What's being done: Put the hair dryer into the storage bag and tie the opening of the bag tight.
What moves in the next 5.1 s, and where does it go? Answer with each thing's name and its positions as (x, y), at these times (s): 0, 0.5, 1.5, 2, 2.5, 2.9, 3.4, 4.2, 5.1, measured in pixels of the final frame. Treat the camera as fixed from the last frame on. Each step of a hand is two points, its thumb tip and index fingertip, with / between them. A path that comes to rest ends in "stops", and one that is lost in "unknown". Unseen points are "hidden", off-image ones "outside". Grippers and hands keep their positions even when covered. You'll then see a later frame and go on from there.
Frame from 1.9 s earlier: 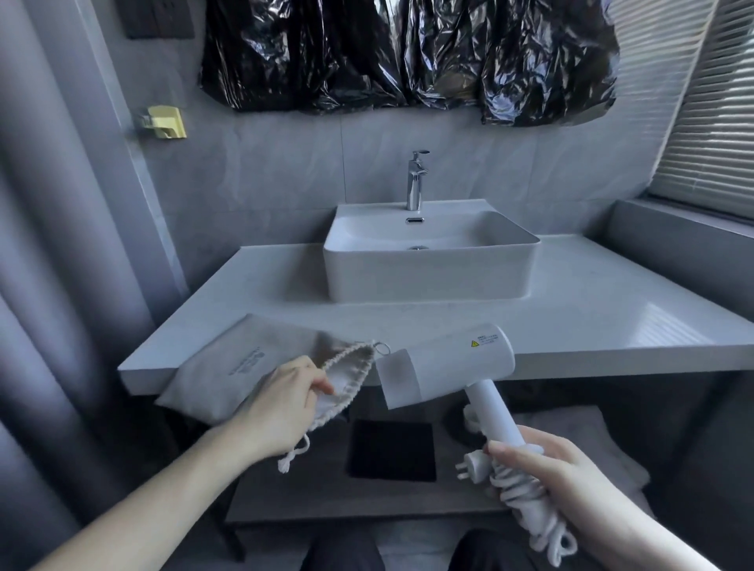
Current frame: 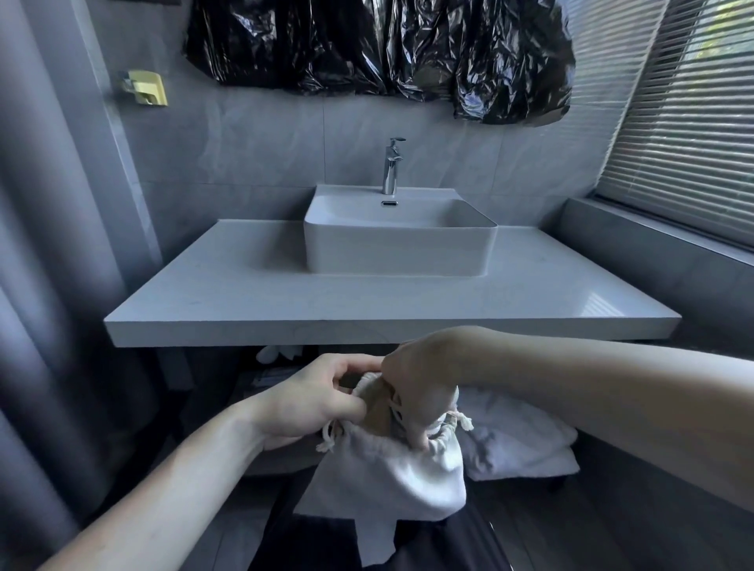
beige drawstring storage bag: (391, 469) (381, 488) (373, 465) (367, 444) (374, 431) (387, 441) (410, 456) (385, 430) (383, 446)
left hand: (357, 413)/(405, 377) (361, 422)/(398, 361) (338, 397)/(383, 331) (339, 403)/(383, 335) (298, 378)/(348, 361) (338, 390)/(345, 364) (377, 383)/(386, 354) (370, 333)/(374, 336) (306, 371)/(280, 382)
right hand: (417, 442)/(419, 417) (401, 454)/(405, 428) (358, 419)/(363, 402) (426, 386)/(421, 364) (454, 351)/(465, 377) (475, 329)/(471, 351) (433, 341)/(425, 345) (423, 392)/(425, 354) (460, 391)/(447, 398)

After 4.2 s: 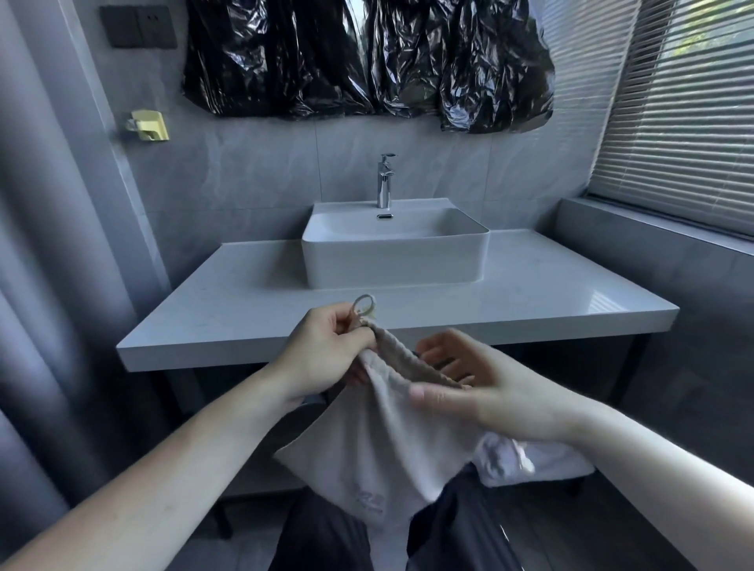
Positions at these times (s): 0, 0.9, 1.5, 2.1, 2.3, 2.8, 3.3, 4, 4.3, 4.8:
beige drawstring storage bag: (379, 433) (380, 450) (390, 492) (393, 482) (396, 483) (390, 490) stops
left hand: (362, 342)/(366, 345) (304, 382)/(280, 394) (326, 387)/(315, 423) (303, 367)/(282, 408) (294, 362)/(272, 402) (282, 345)/(287, 383) (268, 365)/(264, 392) (338, 390)/(309, 416) (318, 395)/(289, 421) (324, 380)/(285, 397)
right hand: (410, 394)/(414, 359) (451, 393)/(439, 400) (455, 405)/(462, 419) (501, 374)/(483, 378) (524, 372)/(507, 371) (514, 405)/(504, 417) (418, 395)/(416, 402) (445, 387)/(458, 419) (474, 388)/(482, 420) (465, 377)/(478, 409)

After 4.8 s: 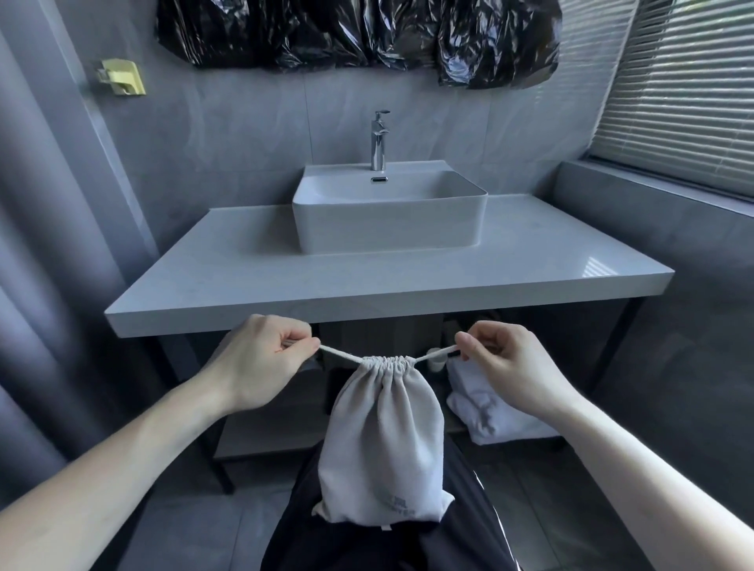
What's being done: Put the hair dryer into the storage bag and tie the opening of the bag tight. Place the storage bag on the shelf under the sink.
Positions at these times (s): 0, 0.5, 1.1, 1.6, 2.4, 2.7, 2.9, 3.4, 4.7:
beige drawstring storage bag: (383, 445) (380, 446) (377, 436) (371, 422) (400, 391) (398, 400) (385, 398) (370, 404) (372, 383)
left hand: (317, 340)/(277, 357) (331, 344)/(287, 363) (303, 347)/(270, 375) (304, 351)/(296, 377) (347, 372)/(376, 404) (373, 396)/(376, 412) (362, 393)/(360, 406) (345, 394)/(342, 405) (354, 384)/(337, 387)
right hand: (460, 337)/(472, 367) (404, 399)/(397, 369) (410, 367)/(424, 392) (390, 355)/(390, 364) (449, 346)/(433, 353) (445, 358)/(437, 366) (432, 365)/(425, 376) (413, 380)/(410, 396) (406, 383)/(407, 391)

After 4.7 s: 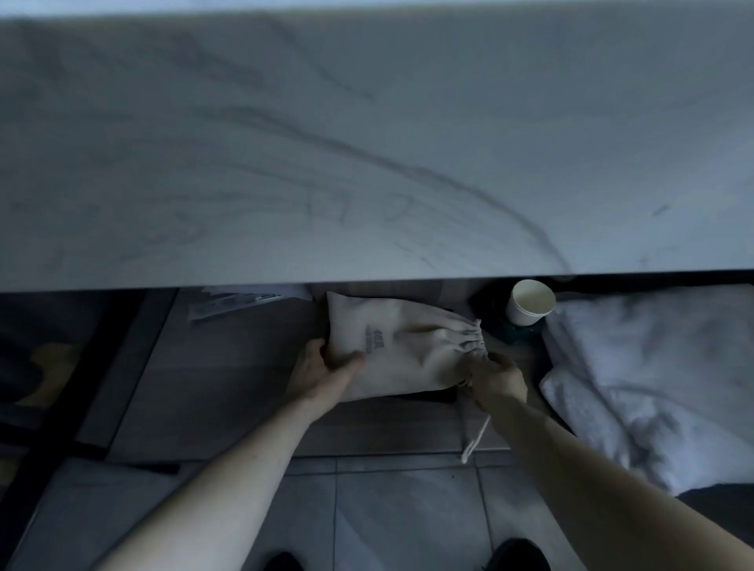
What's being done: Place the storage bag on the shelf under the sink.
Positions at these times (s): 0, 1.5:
left hand: (365, 350)/(333, 343) (357, 364)/(335, 349)
right hand: (468, 352)/(469, 367) (462, 376)/(480, 351)

